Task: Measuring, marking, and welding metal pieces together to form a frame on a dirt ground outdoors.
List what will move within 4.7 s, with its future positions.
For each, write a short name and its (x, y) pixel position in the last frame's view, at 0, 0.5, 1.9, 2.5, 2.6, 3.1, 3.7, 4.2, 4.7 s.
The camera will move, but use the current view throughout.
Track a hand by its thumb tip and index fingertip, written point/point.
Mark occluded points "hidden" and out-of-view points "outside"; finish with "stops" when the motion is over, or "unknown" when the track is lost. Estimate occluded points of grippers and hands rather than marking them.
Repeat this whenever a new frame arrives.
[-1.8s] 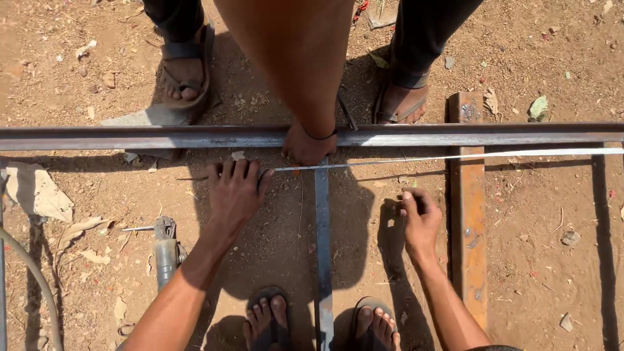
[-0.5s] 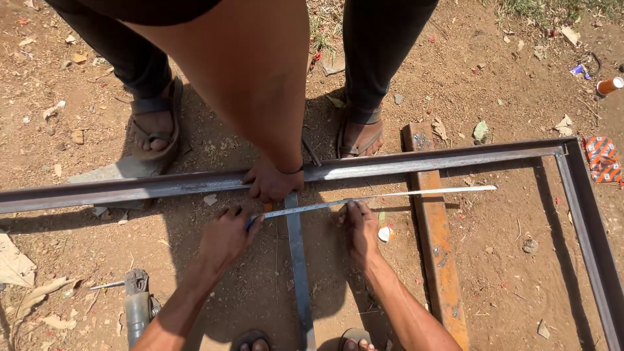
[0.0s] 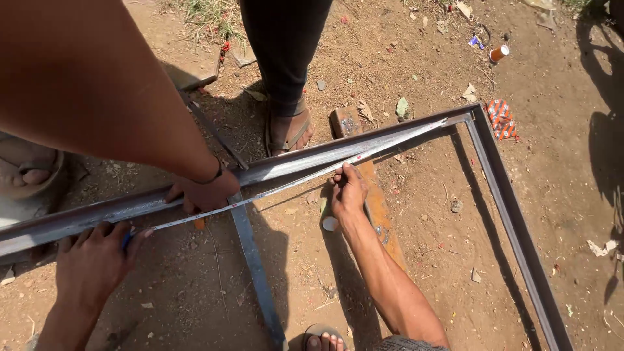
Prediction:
blue and white tape measure: (127, 239) (151, 221) (155, 230) (173, 218) (172, 221) (162, 219) (152, 223) (146, 223) (160, 215)
flat gray steel bar: (255, 268) (255, 268) (245, 332) (252, 303) stops
left hand: (149, 233)/(127, 230) (172, 228)/(161, 224) (164, 230)/(155, 230) (181, 221)/(167, 219) (179, 219)/(165, 219) (166, 223)/(157, 218) (150, 227)/(144, 218) (164, 220)/(150, 220) (172, 217)/(155, 208)
right hand: (347, 163)/(345, 164) (377, 160)/(373, 161) (250, 310)/(250, 302) (326, 333)/(332, 323) (289, 326)/(292, 322) (288, 265)/(283, 267) (354, 164)/(346, 163) (355, 159)/(348, 159) (357, 156)/(346, 160)

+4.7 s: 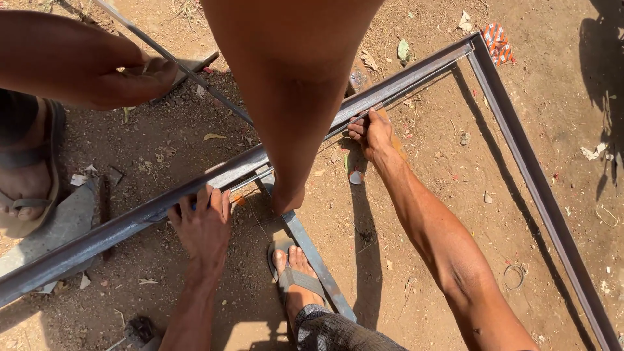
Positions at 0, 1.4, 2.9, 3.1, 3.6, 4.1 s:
blue and white tape measure: (213, 198) (205, 202) (198, 200) stops
flat gray steel bar: (312, 253) (297, 242) (292, 234) (297, 234) (305, 233) (304, 236)
left hand: (227, 197)/(210, 192) (214, 206)/(205, 196) (217, 204)/(214, 194) (212, 197)/(211, 194) (224, 194)/(215, 193) (224, 193)/(214, 192)
right hand: (372, 110)/(361, 115) (296, 244)/(299, 237) (260, 276)/(259, 269) (279, 248)/(294, 238) (282, 226)/(298, 217) (280, 225)/(279, 214)

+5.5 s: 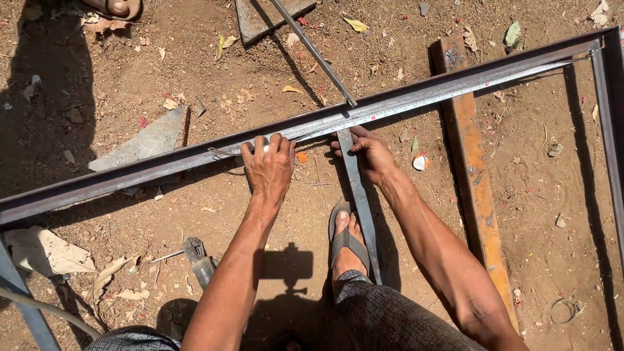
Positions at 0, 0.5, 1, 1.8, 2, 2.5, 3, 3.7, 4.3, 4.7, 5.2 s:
blue and white tape measure: (268, 148) (267, 150) (266, 150) (266, 149) (266, 148) (266, 146) (266, 147) (266, 146) (265, 147) (268, 169) (264, 182)
left hand: (293, 147)/(282, 144) (292, 147)/(281, 142) (291, 148)/(281, 143) (292, 146)/(282, 142) (292, 145)/(281, 142) (293, 145)/(281, 144) (292, 145)/(282, 142) (292, 144)/(281, 142) (293, 145)/(282, 142) (286, 159)/(272, 149) (280, 180)/(266, 170)
right hand: (356, 152)/(346, 128) (349, 157)/(343, 134) (344, 148)/(348, 130) stops

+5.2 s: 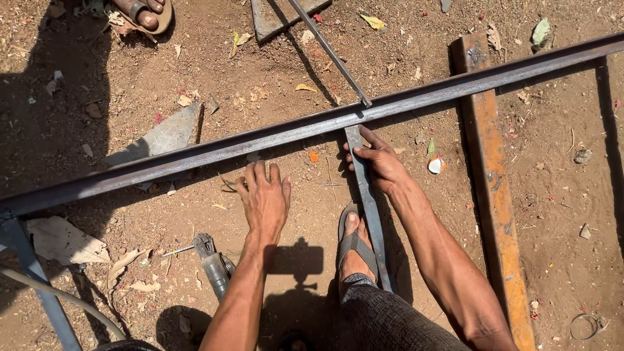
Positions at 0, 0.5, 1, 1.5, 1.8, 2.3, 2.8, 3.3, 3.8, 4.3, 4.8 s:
flat gray steel bar: (371, 209) (369, 205) (366, 203) (367, 202) (368, 201) (373, 196) (373, 206) (379, 202) (375, 204) stops
welding electrode holder with cable: (215, 273) (215, 273) (215, 273) (215, 273) (215, 273) (215, 273) (196, 281) (419, 199) (403, 191) (396, 181) (396, 184)
left hand: (290, 178)/(276, 167) (377, 210)/(358, 203) (374, 221)/(363, 208) (370, 220)/(361, 208) (369, 220)/(361, 210) (374, 240)/(366, 231) (379, 218)/(366, 207) (384, 225)/(379, 210) (383, 231)/(367, 212) stops
right hand: (355, 148)/(356, 125) (357, 147)/(359, 123) (357, 124)/(352, 121) (351, 120)/(351, 123) (351, 122)/(352, 123) (254, 315)/(279, 271) (233, 295)/(238, 285) (426, 228)/(483, 157) (414, 205)/(446, 172) (406, 195)/(434, 160) (403, 200)/(431, 164)

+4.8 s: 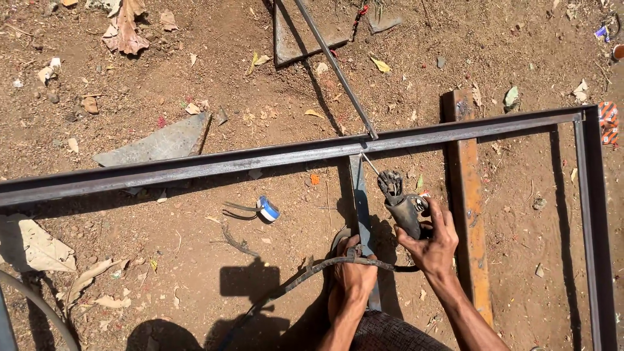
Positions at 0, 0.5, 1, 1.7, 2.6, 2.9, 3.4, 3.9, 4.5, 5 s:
welding electrode holder with cable: (404, 212) (407, 206) (398, 210) (398, 214) (396, 214) (394, 214) (392, 213) stops
right hand: (399, 228)/(428, 197) (401, 225)/(432, 195) (395, 230)/(425, 199) (394, 235)/(423, 203) (390, 235)/(420, 203) (390, 234)/(418, 201) (390, 233)/(418, 201) (388, 232)/(415, 201) stops

